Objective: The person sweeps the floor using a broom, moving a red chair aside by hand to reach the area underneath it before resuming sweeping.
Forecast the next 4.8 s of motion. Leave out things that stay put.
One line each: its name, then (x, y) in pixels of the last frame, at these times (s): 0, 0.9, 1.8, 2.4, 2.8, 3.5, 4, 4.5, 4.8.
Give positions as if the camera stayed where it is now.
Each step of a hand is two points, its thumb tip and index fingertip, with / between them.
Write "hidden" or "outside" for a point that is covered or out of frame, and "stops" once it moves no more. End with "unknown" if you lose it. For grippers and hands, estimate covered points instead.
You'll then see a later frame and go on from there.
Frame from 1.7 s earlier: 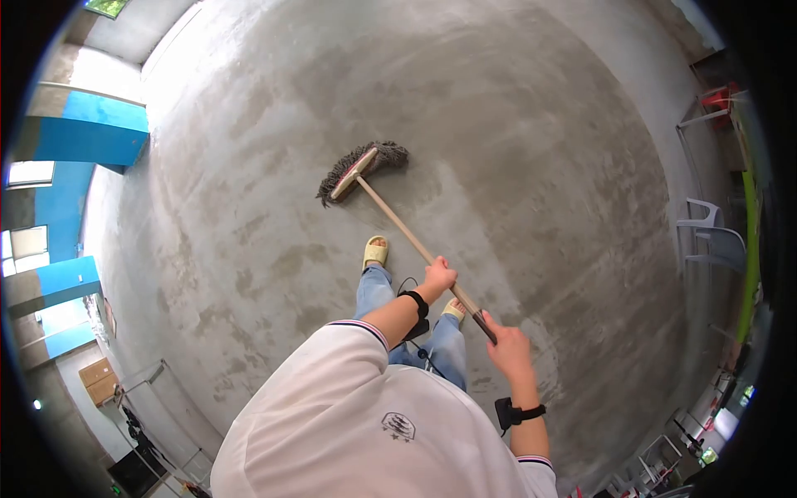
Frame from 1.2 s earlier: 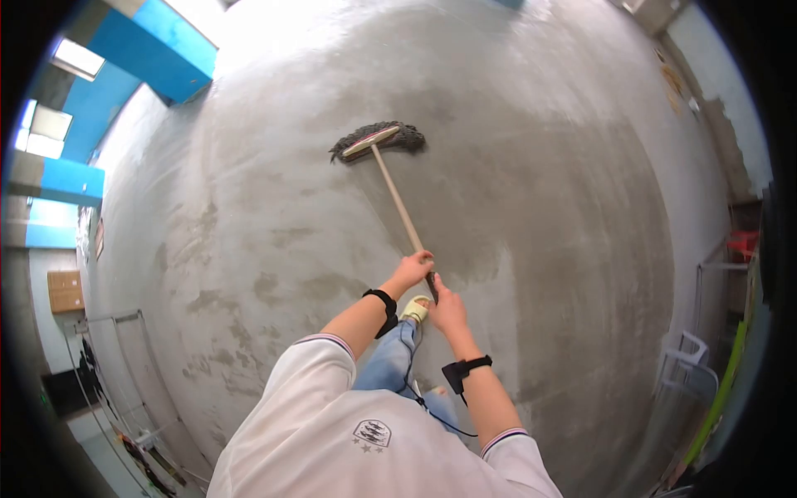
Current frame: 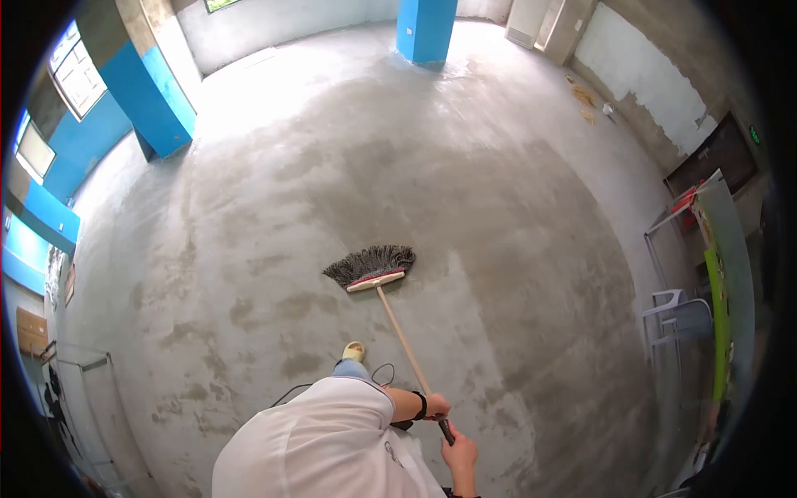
wooden-handled string mop: (392, 319) (331, 184) (342, 229) (384, 336) (382, 301) (380, 279) (439, 398) (436, 411) (416, 369)
left hand: (441, 414)/(442, 415) (359, 249)/(367, 243) (377, 278)/(368, 282) (390, 393)/(379, 406) (396, 386)/(383, 362) (404, 340)/(383, 320) (464, 445)/(454, 439) (451, 480)/(444, 478) (422, 425)/(417, 416)
right hand: (444, 441)/(452, 422) (375, 255)/(375, 240) (382, 323)/(392, 302) (399, 467)/(412, 453) (394, 429)/(406, 416) (414, 382)/(421, 362) (484, 490)/(487, 473) outside (437, 474)/(443, 459)

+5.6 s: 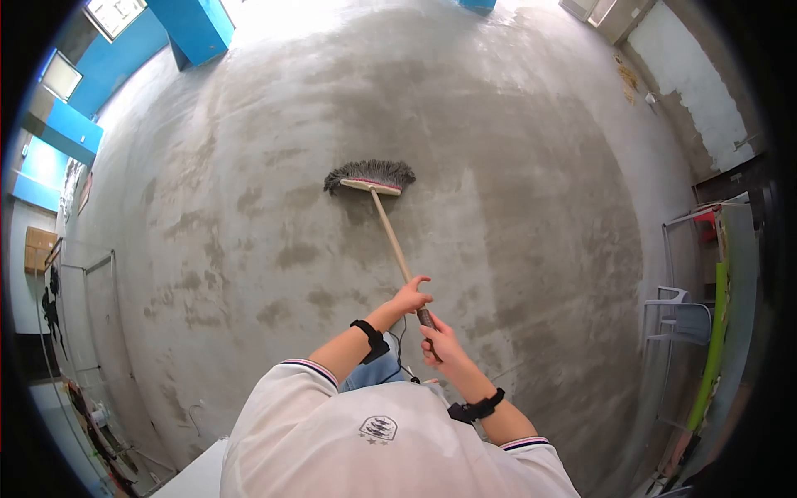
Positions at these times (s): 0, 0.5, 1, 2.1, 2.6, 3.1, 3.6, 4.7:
wooden-handled string mop: (386, 224) (455, 352) (447, 336) (425, 271) (446, 355) (502, 396) (522, 346) (538, 214)
left hand: (428, 300)/(428, 285) (482, 421)/(474, 416) (459, 451)/(455, 441) (449, 343)/(457, 336) (472, 399)/(451, 380) (489, 449)/(476, 425) (504, 399)/(496, 386) (546, 287)/(540, 289)
right hand: (422, 330)/(424, 314) (486, 461)/(487, 443) (454, 477)/(462, 467) (451, 355)/(450, 347) (471, 469)/(476, 451) outside/(497, 488) (508, 455)/(518, 442) (548, 314)/(548, 293)

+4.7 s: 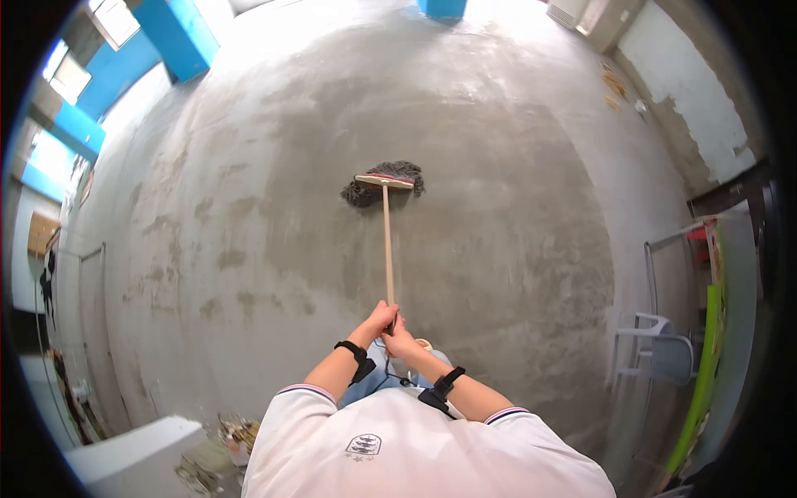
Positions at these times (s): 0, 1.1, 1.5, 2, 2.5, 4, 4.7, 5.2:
wooden-handled string mop: (387, 224) (378, 442) (381, 495) (374, 459) (376, 465) (409, 428) outside outside
left hand: (398, 306)/(396, 308) outside/(400, 484) outside outside outside (412, 483)/(409, 481) outside outside
right hand: (383, 336)/(397, 312) (391, 443)/(384, 440) (393, 479)/(400, 477) (381, 441)/(380, 432) (377, 452)/(377, 448) (432, 466)/(427, 459) outside outside

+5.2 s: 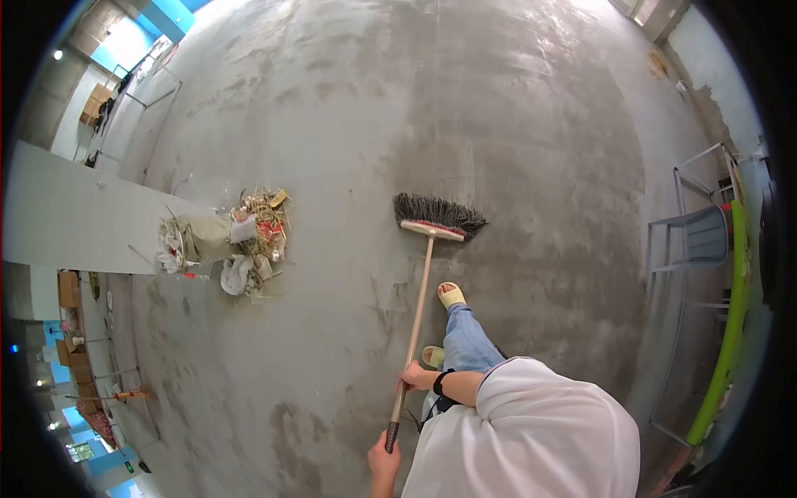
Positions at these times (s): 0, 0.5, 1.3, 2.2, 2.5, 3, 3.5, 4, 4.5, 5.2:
wooden-handled string mop: (423, 284) (448, 179) (466, 163) (459, 204) (489, 149) (459, 138) (364, 224) (310, 230) (351, 165) (345, 59)
left hand: (398, 441)/(389, 430) (423, 303)/(416, 298) (449, 284)/(439, 279) (444, 361)/(438, 348) (508, 244)/(502, 245) (437, 244)/(433, 247) (301, 349)/(299, 349) (244, 371)/(246, 366) (295, 302)/(293, 301) (300, 95)/(299, 102)
right hand: (400, 373)/(405, 368) (432, 265)/(436, 258) (477, 253)/(474, 252) (439, 277)/(444, 277) (488, 204)/(490, 201) (459, 226)/(455, 227) (347, 268)/(352, 271) (297, 298)/(301, 301) (324, 236)/(336, 233) (336, 98)/(346, 101)

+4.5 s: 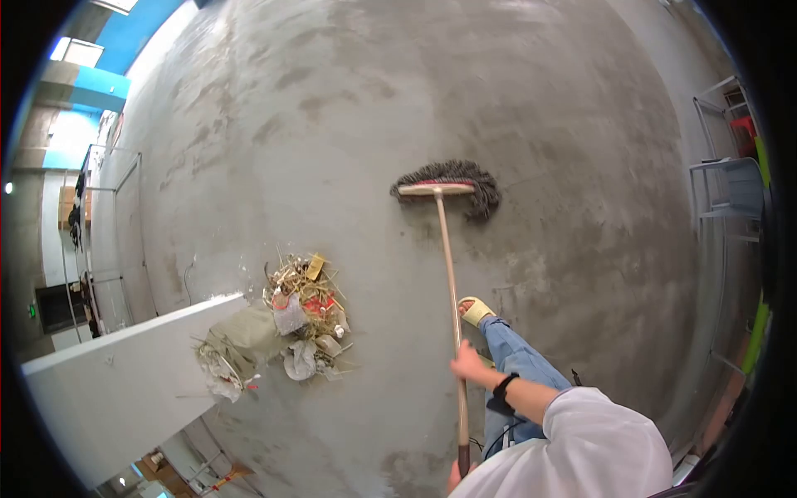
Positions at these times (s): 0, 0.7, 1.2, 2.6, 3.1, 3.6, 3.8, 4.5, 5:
wooden-handled string mop: (447, 251) (380, 83) (357, 26) (362, 164) (365, 140) (342, 51) (339, 45) (342, 182) (351, 284)
left hand: (473, 457)/(465, 452) (379, 210)/(379, 222) (348, 76)/(347, 88) (384, 358)/(381, 359) (421, 318)/(407, 321) (356, 111)/(354, 124) (348, 104)/(347, 117) (335, 370)/(335, 381) (362, 478)/(357, 477)
right hand: (454, 360)/(464, 348) (385, 149)/(399, 147) (368, 69)/(380, 69) (378, 243)/(395, 230) (395, 210)/(404, 198) (357, 94)/(367, 89) (352, 91)/(363, 86) (363, 254)/(372, 251) (369, 364)/(384, 350)

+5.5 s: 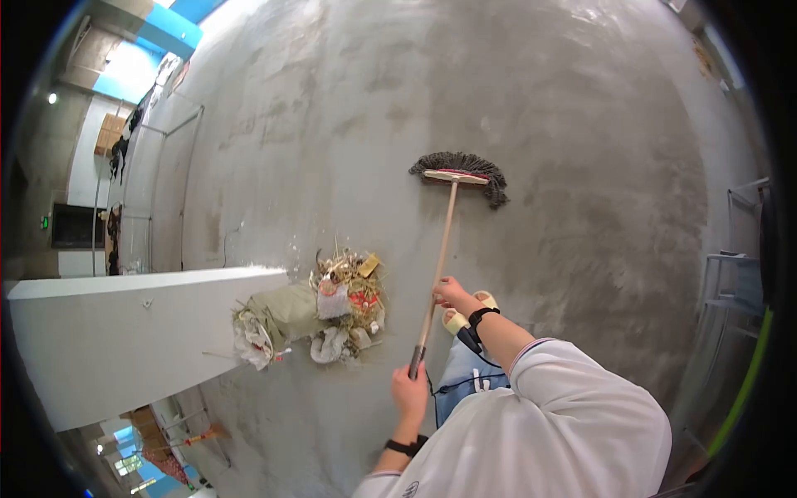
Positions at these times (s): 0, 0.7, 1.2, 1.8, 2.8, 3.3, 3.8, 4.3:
wooden-handled string mop: (447, 225) (485, 220) (468, 359) (441, 435) (456, 338) (440, 449) outside (413, 482)
left hand: (424, 364)/(415, 371) (481, 354)/(465, 353) (458, 468)/(445, 468) outside (446, 425)/(435, 423) outside outside outside
right hand: (432, 293)/(441, 284) (460, 303)/(469, 288) (455, 392)/(461, 384) (433, 474)/(437, 474) (462, 390)/(461, 383) (427, 459)/(430, 444) outside outside

